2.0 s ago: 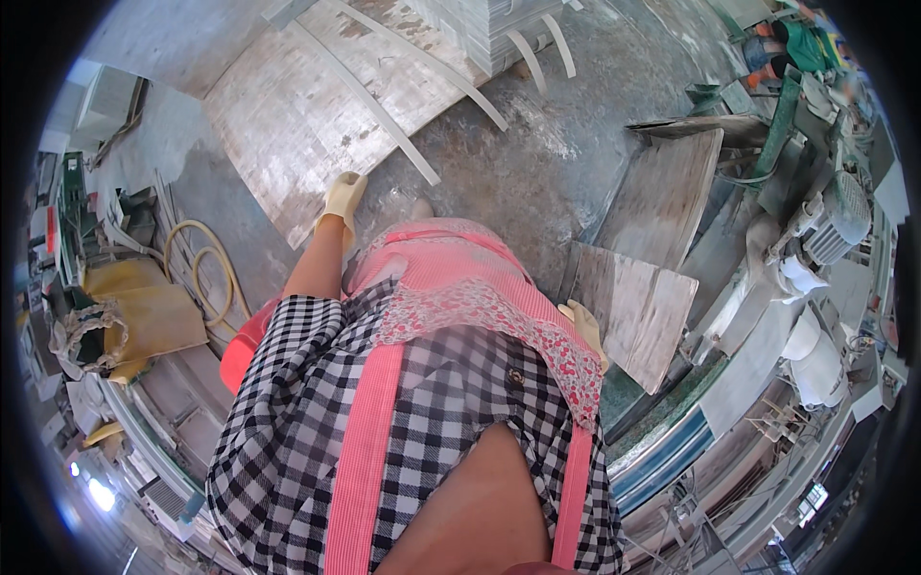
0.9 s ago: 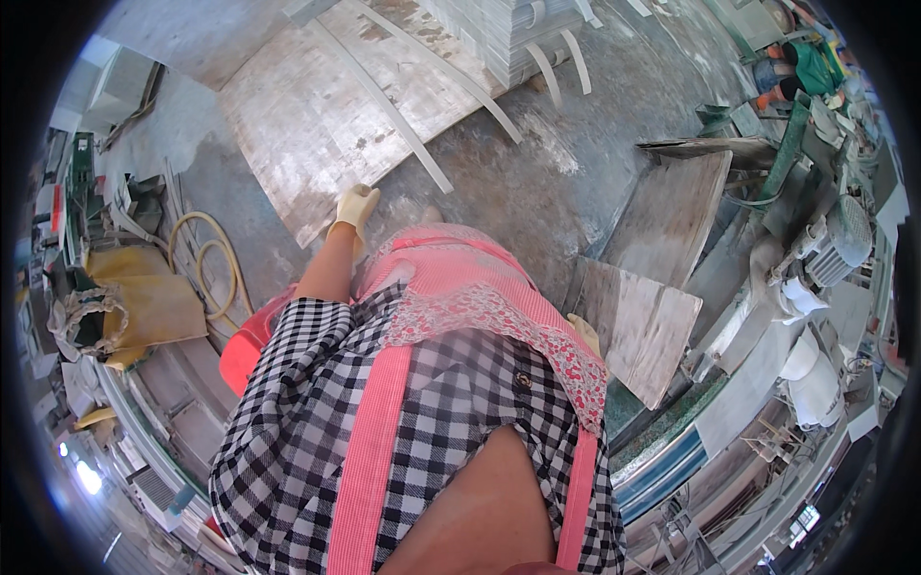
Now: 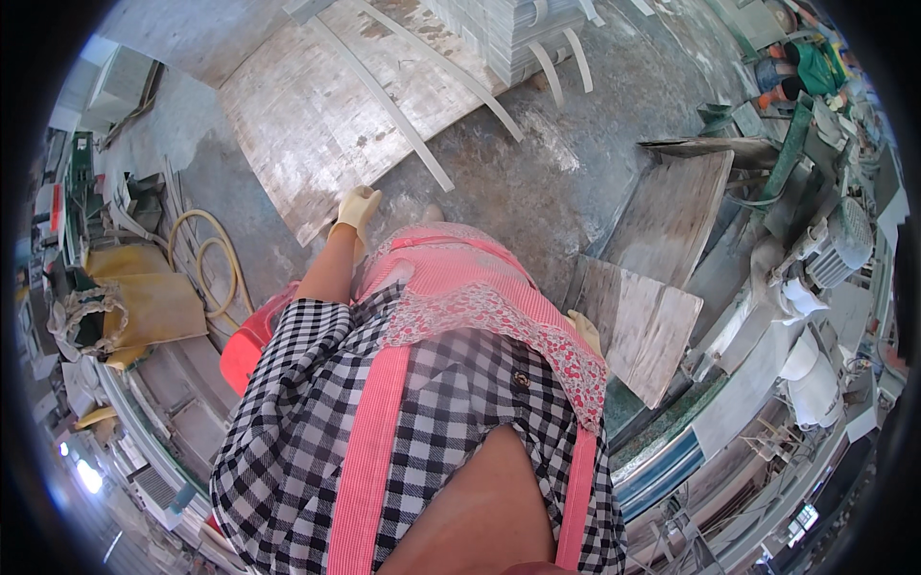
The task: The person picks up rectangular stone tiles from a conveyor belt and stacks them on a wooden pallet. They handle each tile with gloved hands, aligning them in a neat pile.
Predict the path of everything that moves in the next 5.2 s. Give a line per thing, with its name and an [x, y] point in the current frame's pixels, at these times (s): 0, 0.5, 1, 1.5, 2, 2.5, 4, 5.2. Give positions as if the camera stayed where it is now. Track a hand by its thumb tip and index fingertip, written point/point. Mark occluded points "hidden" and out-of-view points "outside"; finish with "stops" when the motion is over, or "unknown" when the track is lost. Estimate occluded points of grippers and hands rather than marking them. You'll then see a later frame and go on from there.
left hand: [379, 194]/[373, 196] [379, 193]/[372, 195] [378, 192]/[371, 194] [377, 194]/[372, 196] [378, 193]/[373, 194] [379, 193]/[376, 196] [397, 134]/[393, 106] [392, 158]/[392, 121]
right hand: [577, 313]/[567, 311] [577, 314]/[568, 312] [576, 315]/[565, 312] [577, 314]/[567, 311] [575, 314]/[565, 311] [576, 313]/[566, 310] [500, 147]/[493, 153] [495, 106]/[490, 105]

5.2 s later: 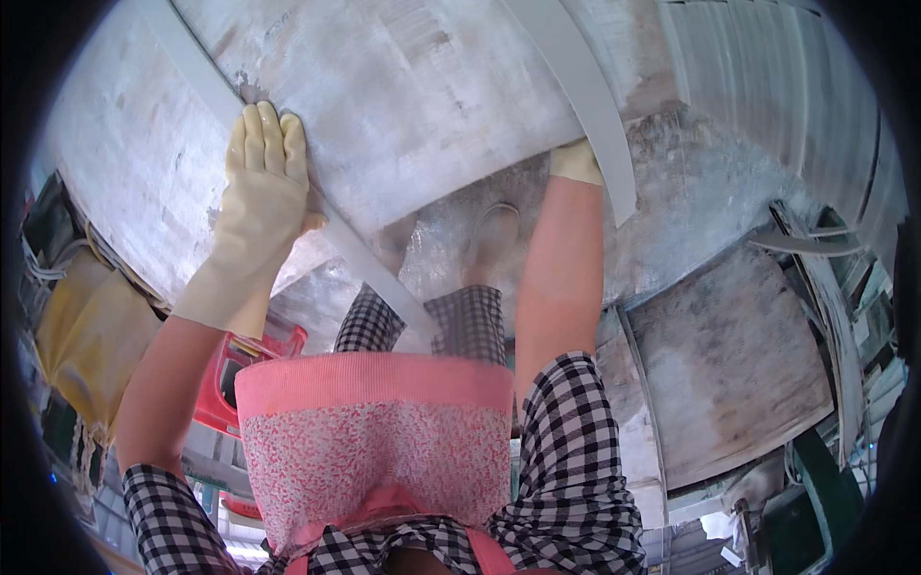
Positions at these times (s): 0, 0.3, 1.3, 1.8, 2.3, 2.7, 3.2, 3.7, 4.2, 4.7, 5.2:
left hand: [307, 222]/[288, 118] [312, 210]/[289, 111] [374, 169]/[327, 82] [277, 158]/[278, 74] [361, 112]/[320, 101] [374, 108]/[375, 39] [383, 120]/[363, 57] [379, 111]/[368, 42] [394, 117]/[371, 52] [399, 116]/[382, 51] [419, 125]/[405, 58]
right hand: [611, 79]/[594, 54] [526, 137]/[507, 99] [555, 106]/[534, 102] [498, 316]/[483, 291] [570, 313]/[552, 289] [598, 320]/[587, 291] [594, 312]/[578, 283] [593, 310]/[577, 280] [596, 307]/[579, 277] [581, 304]/[564, 275] [573, 303]/[556, 273]

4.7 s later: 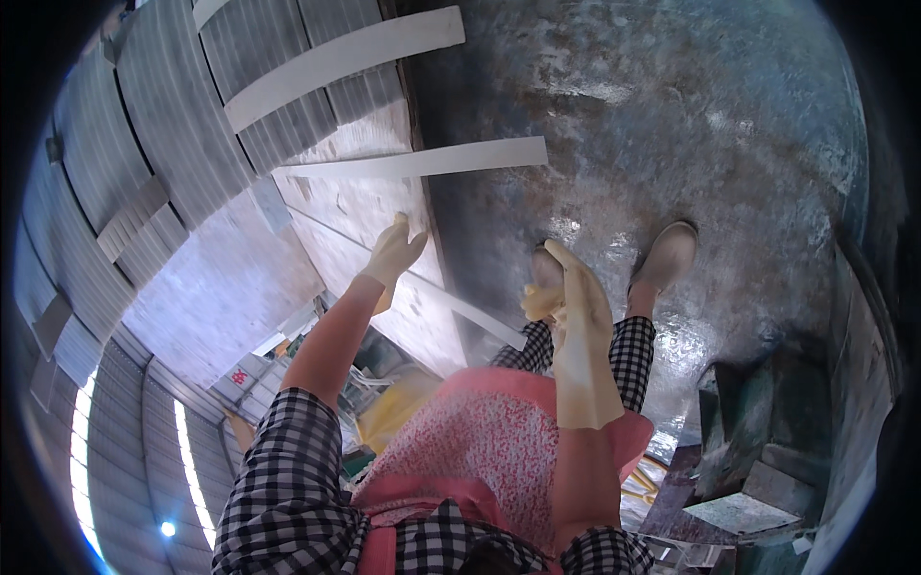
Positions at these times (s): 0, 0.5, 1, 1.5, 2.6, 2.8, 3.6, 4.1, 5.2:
left hand: [422, 234]/[399, 214] [425, 232]/[403, 211] [431, 230]/[404, 211] [429, 232]/[403, 208] [421, 235]/[398, 211] [423, 236]/[403, 214] [425, 247]/[411, 221] stops
right hand: [576, 268]/[551, 251] [562, 273]/[539, 255] [552, 274]/[533, 255] [541, 269]/[522, 254] [532, 267]/[513, 250] [516, 270]/[502, 256] [453, 46]/[443, 49] [433, 65]/[438, 63] [470, 151]/[454, 148]

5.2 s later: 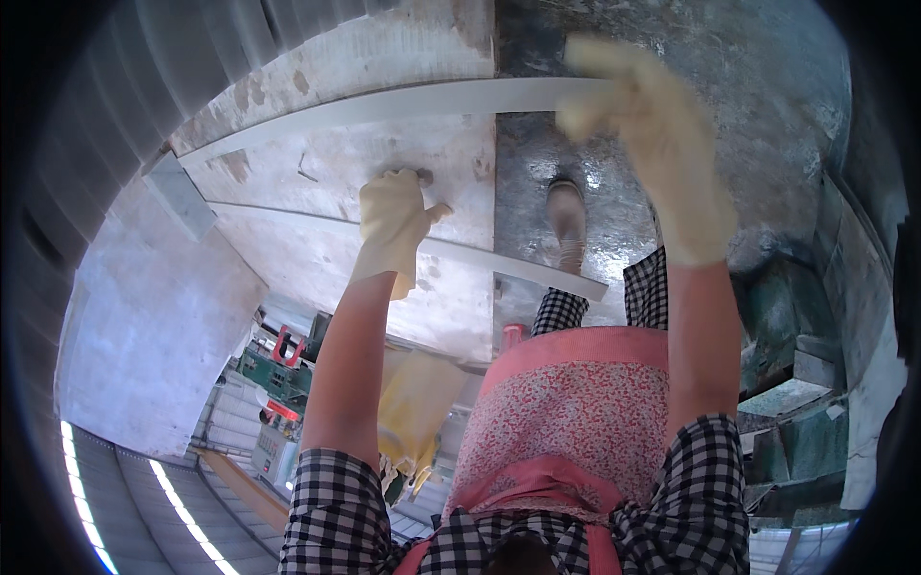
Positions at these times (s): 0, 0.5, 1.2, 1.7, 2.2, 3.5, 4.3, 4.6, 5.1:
left hand: [445, 210]/[417, 183] [442, 215]/[409, 187] [445, 214]/[412, 187] [444, 214]/[413, 184] [442, 213]/[412, 185] [449, 238]/[435, 213] [418, 329]/[419, 310] [413, 300]/[415, 285] [456, 308]/[455, 280]
right hand: [655, 77]/[594, 65] [476, 52]/[473, 39] [491, 88]/[495, 67] [501, 99]/[504, 77] [501, 113]/[498, 90] [736, 291]/[724, 286] [738, 457]/[727, 432] [727, 480]/[721, 453] [739, 503]/[742, 476]

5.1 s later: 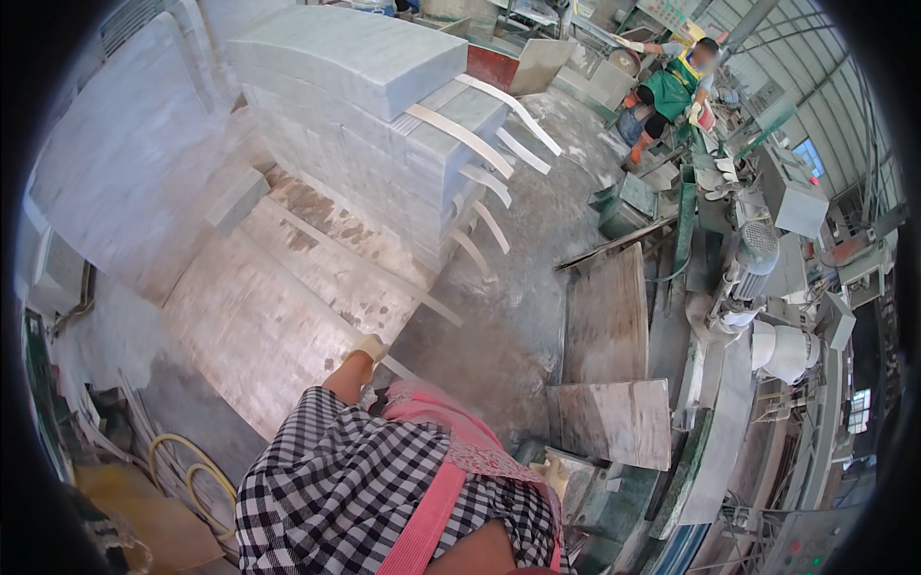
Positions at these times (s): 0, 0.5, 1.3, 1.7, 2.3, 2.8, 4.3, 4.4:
left hand: [385, 346]/[381, 346] [420, 392]/[412, 386] [472, 379]/[464, 374] [520, 367]/[509, 363] [573, 396]/[565, 392] [599, 418]/[593, 417] [685, 489]/[698, 485] [683, 489]/[697, 485]
right hand: [554, 460]/[544, 459] [548, 507]/[538, 504] [553, 525]/[549, 522] [544, 529]/[550, 524] [551, 537]/[551, 534] [483, 560]/[483, 561] [683, 527]/[676, 538] [685, 533]/[676, 541]

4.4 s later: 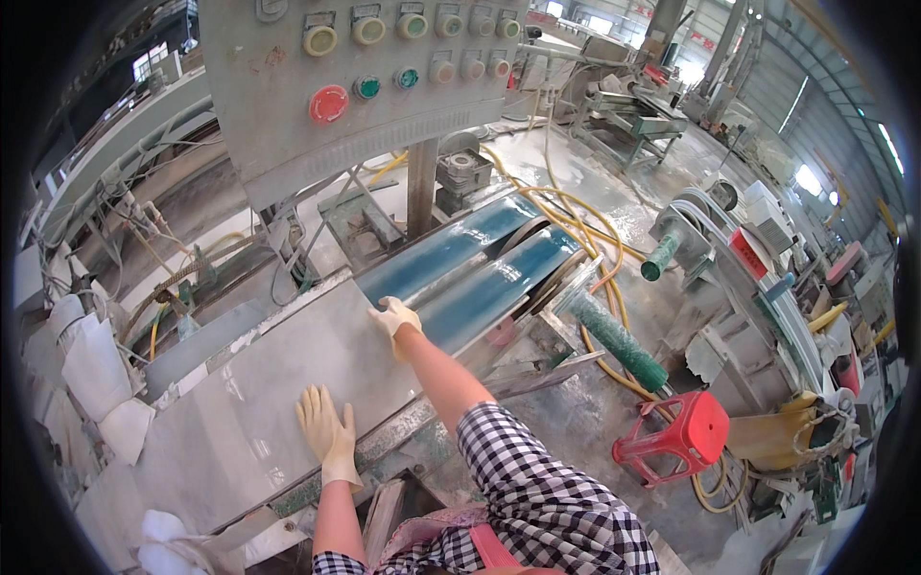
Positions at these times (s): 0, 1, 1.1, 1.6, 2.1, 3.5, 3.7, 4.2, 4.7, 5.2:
narrow grey stone tile: [381, 335] [355, 327] [354, 324] [358, 319] [336, 325] [331, 337] [330, 334] [328, 334] [316, 347] [310, 347]
narrow grey stone tile: [357, 352] [357, 352] [357, 352] [347, 355] [322, 370] [362, 333] [369, 330] [356, 329] [339, 347] [339, 346]
narrow grey stone tile: hidden hidden hidden hidden [296, 386] [296, 386] [305, 383] [282, 391] [315, 356] [309, 353]
left hand: [346, 408]/[320, 388] [326, 379]/[313, 364] [338, 360]/[316, 346] [355, 343]/[315, 324] [293, 346]/[292, 347] [321, 364]/[281, 350] [321, 362]/[280, 352] [264, 366]/[260, 367] [287, 356]/[285, 354] [286, 385]/[253, 374]
right hand: [370, 313]/[382, 302] [369, 345]/[368, 349] [366, 343]/[364, 347] [384, 348]/[375, 347] [363, 348]/[354, 345] [347, 351]/[346, 364] [353, 359]/[350, 358] [351, 359]/[347, 359] [327, 374]/[332, 360] [335, 370]/[334, 357]

